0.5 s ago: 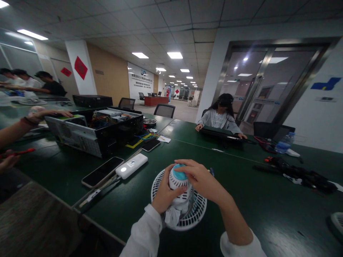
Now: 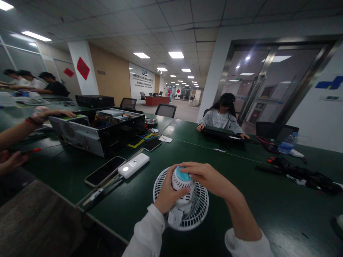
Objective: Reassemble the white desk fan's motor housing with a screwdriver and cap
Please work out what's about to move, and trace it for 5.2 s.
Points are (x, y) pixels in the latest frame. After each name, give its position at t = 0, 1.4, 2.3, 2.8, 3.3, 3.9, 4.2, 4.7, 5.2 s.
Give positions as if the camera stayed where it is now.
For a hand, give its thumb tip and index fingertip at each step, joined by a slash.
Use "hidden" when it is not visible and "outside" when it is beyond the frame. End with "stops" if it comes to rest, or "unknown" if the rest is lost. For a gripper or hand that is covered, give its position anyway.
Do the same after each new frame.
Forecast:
right hand: (190, 175)/(177, 171) (184, 169)/(182, 165) (182, 168)/(180, 160) (186, 174)/(179, 171) (183, 164)/(180, 166) (183, 172)/(179, 170) (183, 164)/(180, 161) (186, 174)/(179, 171) (186, 166)/(179, 162)

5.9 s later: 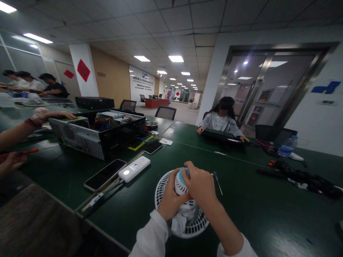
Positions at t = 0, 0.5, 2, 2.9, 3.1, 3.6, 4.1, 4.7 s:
round light blue cap: (185, 176) (186, 177) (186, 177) (186, 177) (185, 176) (187, 177) (188, 177) (196, 180)
left hand: (193, 193)/(183, 170) (194, 193)/(183, 170) (192, 192)/(182, 170) (193, 192)/(183, 170) (193, 193)/(183, 170) (194, 193)/(183, 170) (195, 193)/(184, 170) (166, 187)/(164, 186)
right hand: (186, 168)/(185, 168) (190, 178)/(182, 173) (193, 179)/(179, 170) (185, 175)/(187, 175) (187, 170)/(187, 168) (193, 179)/(182, 177) (190, 174)/(186, 170) (192, 175)/(194, 178)

